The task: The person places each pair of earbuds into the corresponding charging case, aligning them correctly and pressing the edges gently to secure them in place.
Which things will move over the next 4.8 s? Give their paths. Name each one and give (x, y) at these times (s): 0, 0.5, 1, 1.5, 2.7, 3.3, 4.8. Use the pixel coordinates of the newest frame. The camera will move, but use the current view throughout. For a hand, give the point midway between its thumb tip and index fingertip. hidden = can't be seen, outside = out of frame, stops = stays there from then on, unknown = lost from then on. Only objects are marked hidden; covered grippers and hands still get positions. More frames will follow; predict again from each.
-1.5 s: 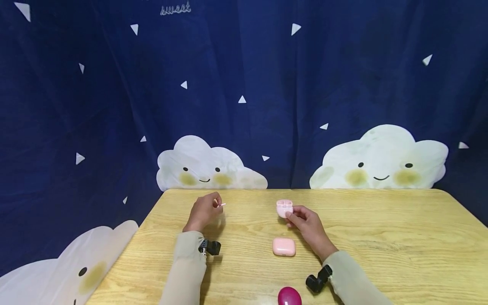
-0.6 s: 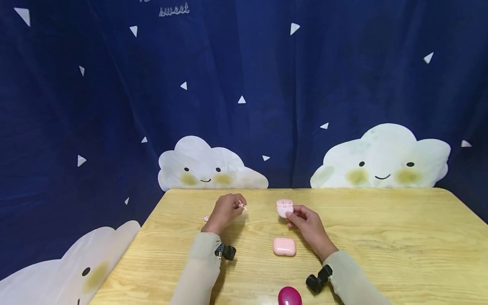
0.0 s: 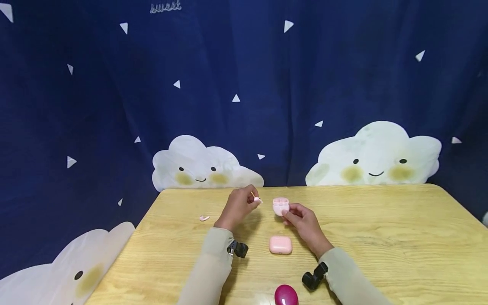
pink earbud: (258, 200) (266, 198) (269, 200) (268, 199) (272, 203) stops
left hand: (260, 198) (268, 196) (270, 199) (270, 198) (274, 203) stops

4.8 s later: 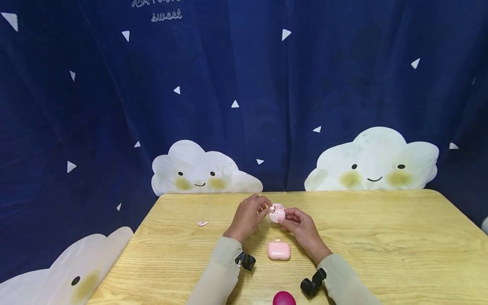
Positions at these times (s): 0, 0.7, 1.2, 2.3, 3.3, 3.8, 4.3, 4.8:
left hand: (273, 208) (271, 208) (270, 205) (249, 204) (203, 218) (205, 223) stops

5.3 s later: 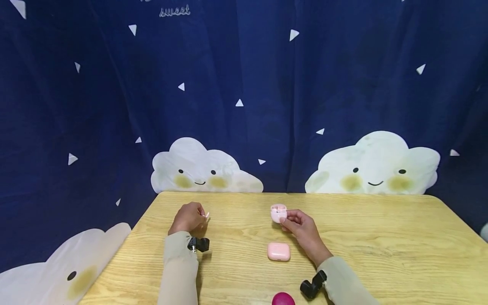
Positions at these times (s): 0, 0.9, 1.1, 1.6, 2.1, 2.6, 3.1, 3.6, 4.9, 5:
pink earbud: (207, 215) (215, 206) (220, 203) (233, 199) (251, 193) (261, 192) (266, 195) (271, 197) (278, 205) (279, 206)
left hand: (206, 219) (222, 209) (226, 208) (240, 200) (257, 194) (266, 194) (270, 196) (275, 198) (280, 207) (281, 208)

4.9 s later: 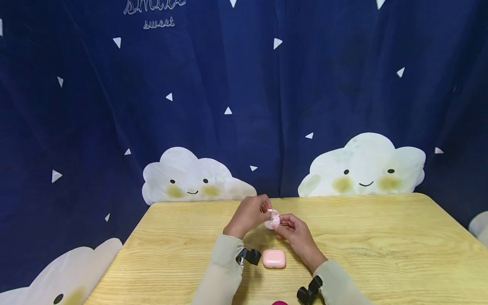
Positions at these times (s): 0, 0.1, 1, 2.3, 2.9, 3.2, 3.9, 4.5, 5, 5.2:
left hand: (272, 212) (273, 213) (275, 214) (274, 212) (273, 212) (270, 213) (263, 220) (265, 216) (267, 221) (267, 223)

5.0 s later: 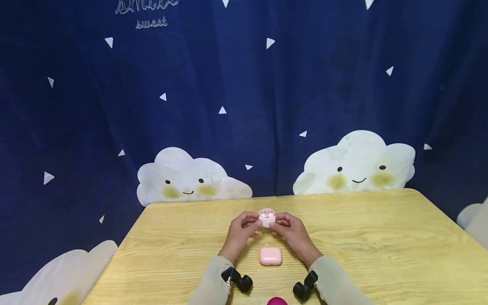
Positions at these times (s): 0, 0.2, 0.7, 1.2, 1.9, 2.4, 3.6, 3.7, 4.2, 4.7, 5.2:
round pale pink charging case: (267, 218) (267, 218) (265, 218) (266, 218) (265, 218) (265, 218) (266, 219) (265, 219) (266, 221) (265, 224) (267, 228)

